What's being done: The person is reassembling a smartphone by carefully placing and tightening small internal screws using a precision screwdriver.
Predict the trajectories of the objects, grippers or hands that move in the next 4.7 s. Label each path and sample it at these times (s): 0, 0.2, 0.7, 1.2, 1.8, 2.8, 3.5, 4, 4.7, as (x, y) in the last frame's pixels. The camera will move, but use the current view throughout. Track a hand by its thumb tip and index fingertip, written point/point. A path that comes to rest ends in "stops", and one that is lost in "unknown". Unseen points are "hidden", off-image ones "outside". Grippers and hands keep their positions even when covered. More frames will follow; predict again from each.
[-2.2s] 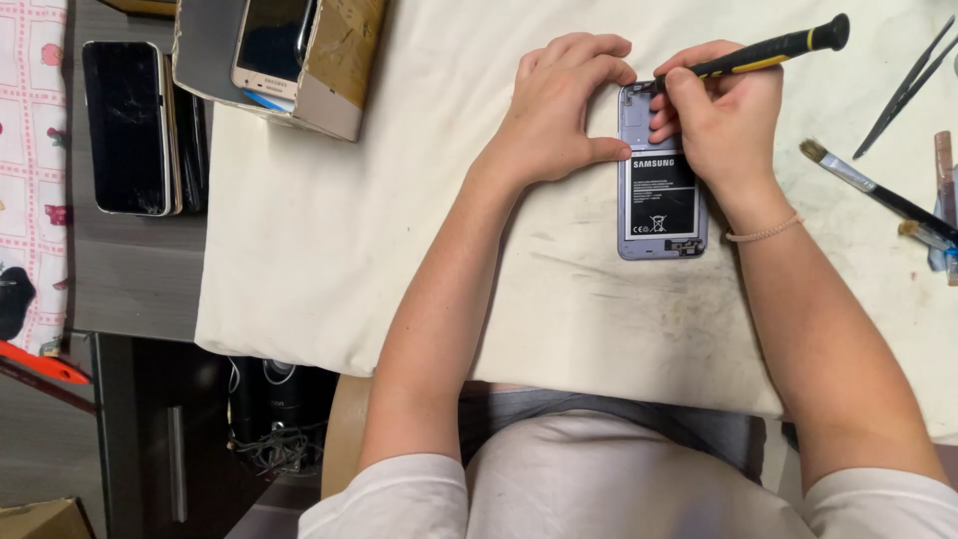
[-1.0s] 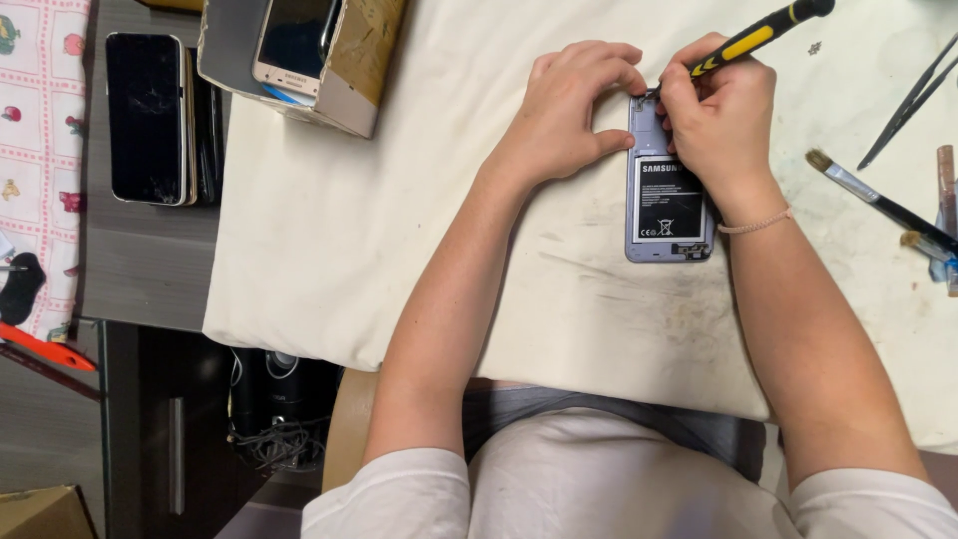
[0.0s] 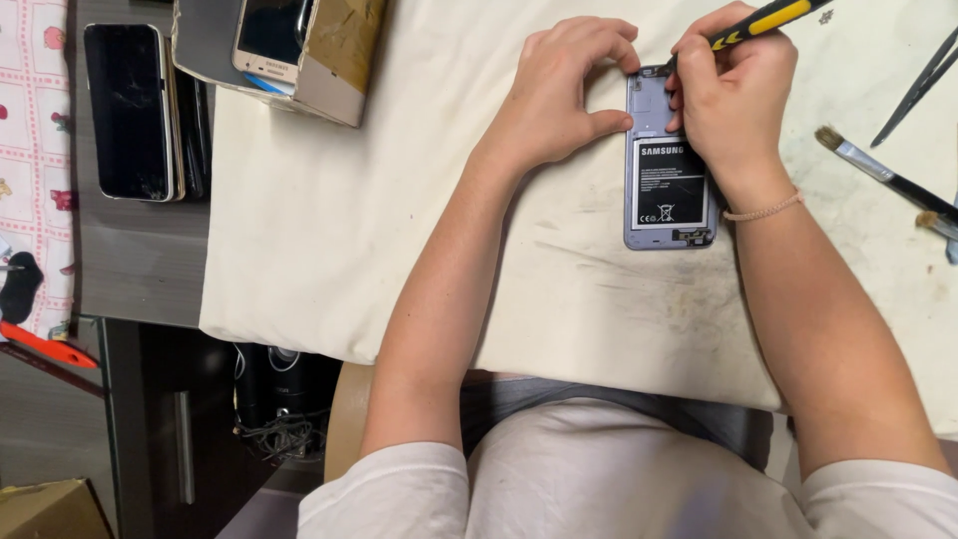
black and yellow precision screwdriver: (763, 21) (777, 26) (771, 21) (756, 30) (751, 29) (684, 20) (693, 66) (685, 83) (693, 67)
left hand: (635, 133)/(631, 73) (631, 132)/(632, 64) (633, 133)/(636, 62) (635, 133)/(635, 59) (640, 133)/(637, 57) (668, 55)/outside (716, 1)/outside (739, 20)/outside (732, 8)/outside
right hand: (689, 41)/(683, 58) (709, 34)/(696, 49) (699, 37)/(689, 53) (687, 39)/(676, 58) (682, 39)/(674, 56) (631, 41)/(678, 62) (650, 62)/(664, 38) (633, 76)/(641, 56) (642, 69)/(653, 44)

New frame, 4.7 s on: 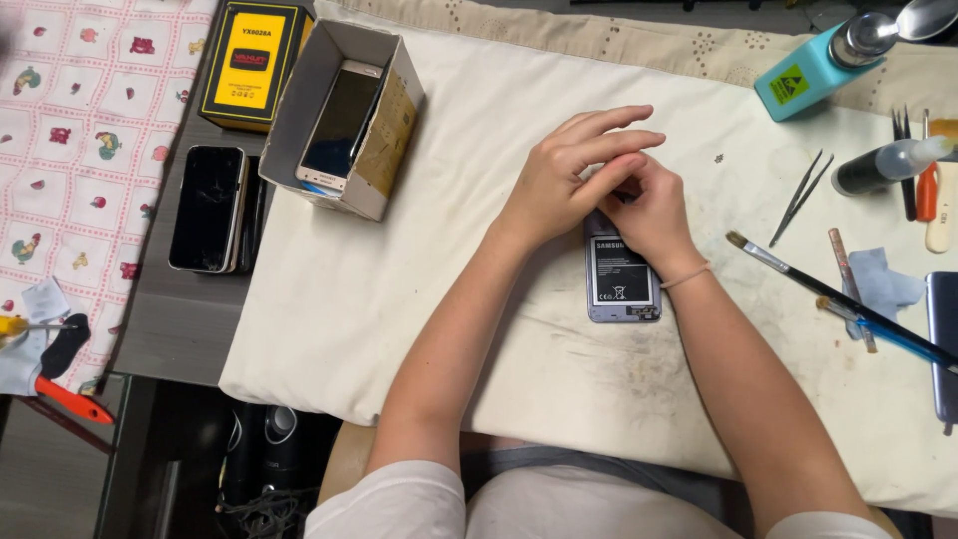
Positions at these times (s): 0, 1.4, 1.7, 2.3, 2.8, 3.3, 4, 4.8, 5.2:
black and yellow precision screwdriver: (629, 189) (627, 194) (629, 190) (776, 165) (803, 163) (809, 167) (776, 175) (710, 191) (709, 187)
left hand: (639, 155)/(657, 138) (634, 162)/(659, 141) (634, 161)/(660, 139) (580, 148)/(582, 116) (570, 151)/(574, 138) (569, 150)/(573, 139) (572, 150)/(574, 136) (573, 151)/(559, 157) (573, 148)/(552, 160)
right hand: (598, 189)/(604, 173) (594, 188)/(605, 166) (595, 184)/(607, 152) (724, 134)/(747, 147) (747, 146)/(745, 158) (752, 146)/(752, 154) (720, 160)/(715, 175) (651, 193)/(645, 208) (651, 192)/(647, 206)

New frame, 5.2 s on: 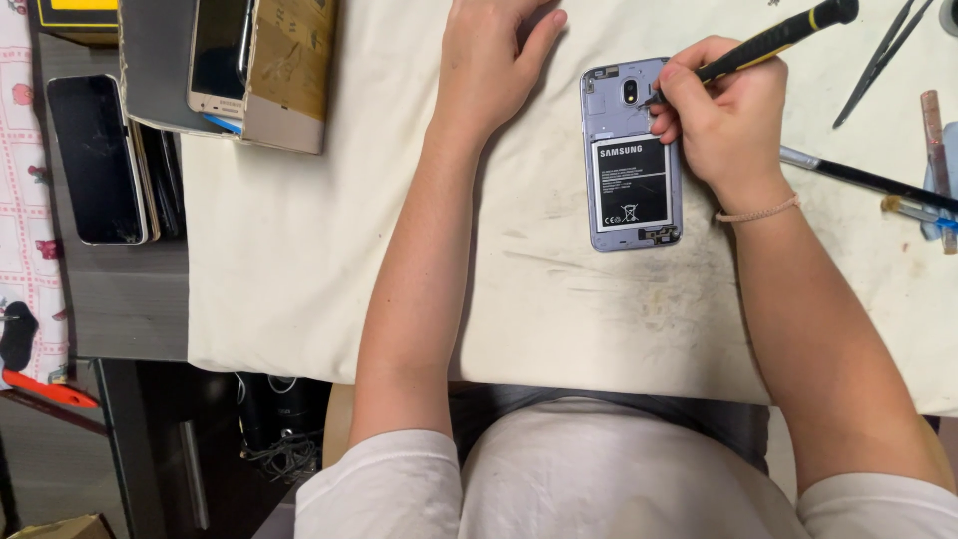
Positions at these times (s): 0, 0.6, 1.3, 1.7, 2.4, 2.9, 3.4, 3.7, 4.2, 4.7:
black and yellow precision screwdriver: (753, 51) (751, 51) (721, 47) (703, 51) (692, 75) (692, 72) (693, 67) (693, 70) (692, 74) (682, 63)
left hand: (556, 15)/(528, 39) (556, 14)/(522, 41) outside/(560, 30) (713, 56)/(738, 25) (717, 76)/(704, 87) (717, 91)/(713, 88) (724, 84)/(722, 76) (722, 87)/(720, 79) (713, 92)/(715, 84) (706, 73)/(709, 66)
right hand: (668, 68)/(663, 90) (670, 69)/(663, 91) (652, 67)/(650, 90) (658, 85)/(659, 61) (653, 88)/(646, 70) (631, 99)/(644, 81) (645, 84)/(663, 70) (649, 88)/(665, 64) (644, 91)/(656, 71) (639, 97)/(648, 84)

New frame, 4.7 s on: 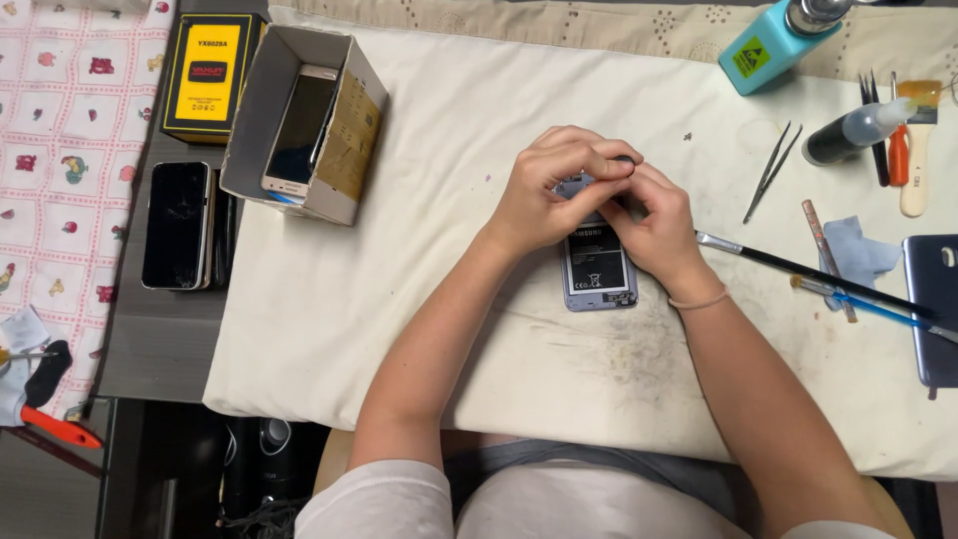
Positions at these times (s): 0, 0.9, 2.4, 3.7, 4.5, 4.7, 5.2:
black and yellow precision screwdriver: (618, 174) (729, 150) (762, 143) (689, 164) (701, 160) (703, 163) (641, 192)
left hand: (628, 178)/(629, 174) (581, 158)/(579, 109) (577, 152)/(577, 128) (569, 148)/(576, 144) (568, 148)/(575, 143) (568, 148)/(576, 143) (555, 135)/(549, 151)
right hand: (596, 197)/(601, 188) (672, 144)/(687, 149) (716, 125)/(719, 129) (632, 168)/(636, 177) (648, 168)/(649, 181) (646, 170)/(649, 182) (592, 201)/(591, 209)

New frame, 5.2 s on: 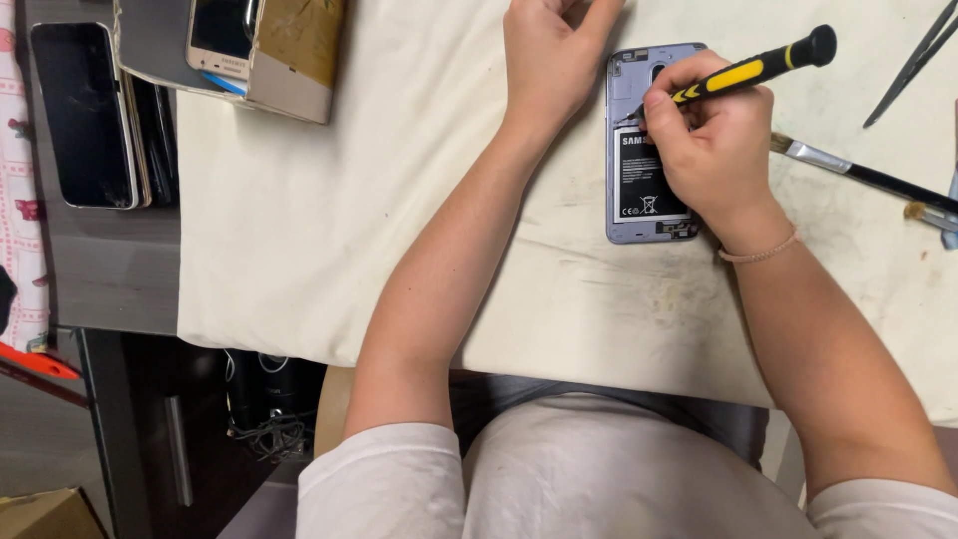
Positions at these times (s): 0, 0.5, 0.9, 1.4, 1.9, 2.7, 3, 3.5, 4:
black and yellow precision screwdriver: (733, 76) (683, 75) (717, 54) (728, 41) (732, 42) (687, 78) (655, 83) (655, 98) (661, 113)
left hand: outside/(604, 8) (703, 7)/(732, 7) (693, 3)/(634, 12) (661, 5)/(591, 18) (594, 73)/(561, 72) (722, 58)/(711, 47) (683, 60)/outside (676, 88)/(757, 6) (682, 115)/(759, 13)
right hand: (656, 90)/(653, 101) (630, 98)/(654, 128) (643, 82)/(652, 113) (650, 74)/(650, 100) (651, 70)/(649, 100) (628, 95)/(660, 103) (618, 103)/(638, 110) (628, 112)/(632, 109) (614, 125)/(627, 99)

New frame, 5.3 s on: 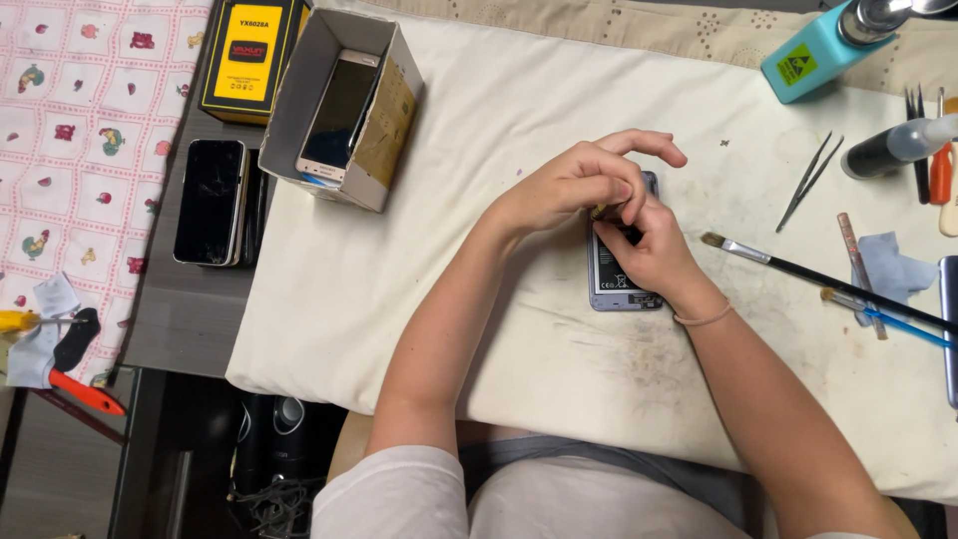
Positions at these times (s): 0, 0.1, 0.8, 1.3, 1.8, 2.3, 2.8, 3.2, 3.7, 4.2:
black and yellow precision screwdriver: (609, 207) (611, 208) (611, 210) (609, 212) (687, 178) (817, 133) (813, 137) (820, 137) (797, 149) (722, 169)
left hand: (627, 195)/(627, 223) (624, 199)/(628, 226) (624, 203)/(641, 227) (624, 193)/(644, 220) (634, 179)/(643, 133) (594, 273)/(600, 137) stops
right hand: (594, 220)/(604, 215) (588, 219)/(604, 208) (581, 221)/(604, 199) (588, 213)/(607, 202) (654, 183)/(660, 184) (786, 124)/(769, 133) (789, 122)/(764, 147) (804, 125)/(783, 146) (770, 135)/(751, 154) (681, 168)/(669, 179)

